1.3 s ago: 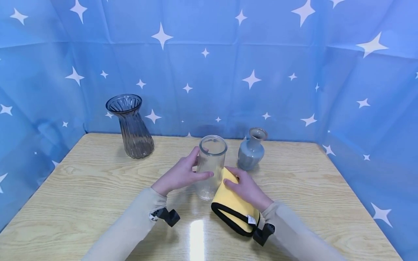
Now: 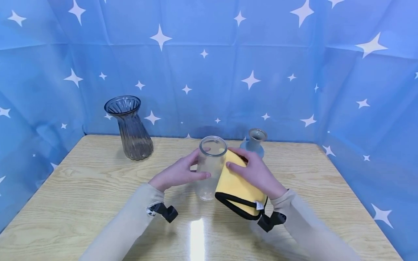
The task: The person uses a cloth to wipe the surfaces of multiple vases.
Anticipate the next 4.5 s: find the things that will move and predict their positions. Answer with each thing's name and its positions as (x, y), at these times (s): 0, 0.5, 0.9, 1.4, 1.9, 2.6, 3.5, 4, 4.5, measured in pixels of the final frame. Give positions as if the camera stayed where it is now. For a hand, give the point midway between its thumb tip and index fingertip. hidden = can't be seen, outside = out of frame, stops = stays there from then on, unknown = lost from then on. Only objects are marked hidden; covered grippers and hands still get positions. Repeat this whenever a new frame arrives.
right hand: (232, 156) (232, 150) (229, 170) (226, 189) (230, 173) (235, 149) (232, 170) (228, 186) (228, 179)

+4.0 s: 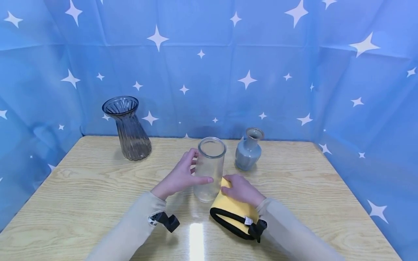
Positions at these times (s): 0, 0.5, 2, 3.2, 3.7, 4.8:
right hand: (226, 185) (226, 178) (231, 162) (226, 179) (230, 157) (231, 158)

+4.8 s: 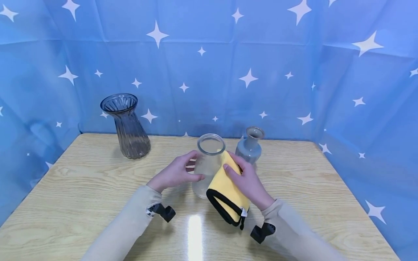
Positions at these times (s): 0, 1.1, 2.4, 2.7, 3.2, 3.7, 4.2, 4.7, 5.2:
clear ribbed glass vase: (208, 165) (205, 167) (180, 143) (175, 137) (173, 132) stops
left hand: (211, 167) (207, 167) (180, 144) (176, 138) (174, 131) (172, 126) (170, 108) (205, 119) (236, 147)
right hand: (231, 158) (227, 180) (247, 172) (249, 171) (255, 170) (258, 171) (268, 172) (279, 169) (284, 173)

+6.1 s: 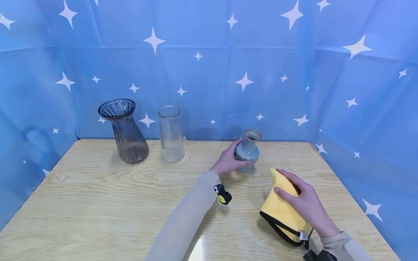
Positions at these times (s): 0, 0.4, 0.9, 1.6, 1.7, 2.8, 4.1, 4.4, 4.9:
small blue ceramic vase: (248, 152) (242, 158) (234, 168) (231, 165) (230, 165) (210, 168) stops
left hand: (252, 150) (247, 159) (239, 171) (236, 172) (235, 172) (216, 172) stops
right hand: (281, 178) (276, 177) (262, 164) (248, 160) (248, 162) (233, 174) (231, 177) (229, 169) (235, 157)

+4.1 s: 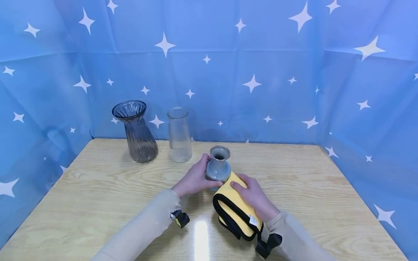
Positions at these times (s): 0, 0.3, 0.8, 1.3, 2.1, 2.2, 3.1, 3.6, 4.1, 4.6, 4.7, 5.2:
right hand: (237, 178) (236, 169) (242, 158) (236, 170) (235, 179) (233, 181) (233, 188) (239, 169) (239, 158) (236, 161) (237, 164) (240, 174)

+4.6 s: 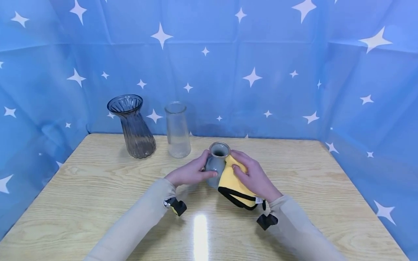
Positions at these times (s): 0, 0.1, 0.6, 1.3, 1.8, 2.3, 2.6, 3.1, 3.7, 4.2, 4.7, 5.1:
right hand: (235, 158) (236, 161) (239, 171) (233, 181) (233, 184) (233, 179) (236, 170) (231, 160) (233, 160) (237, 168) (234, 175) (230, 184)

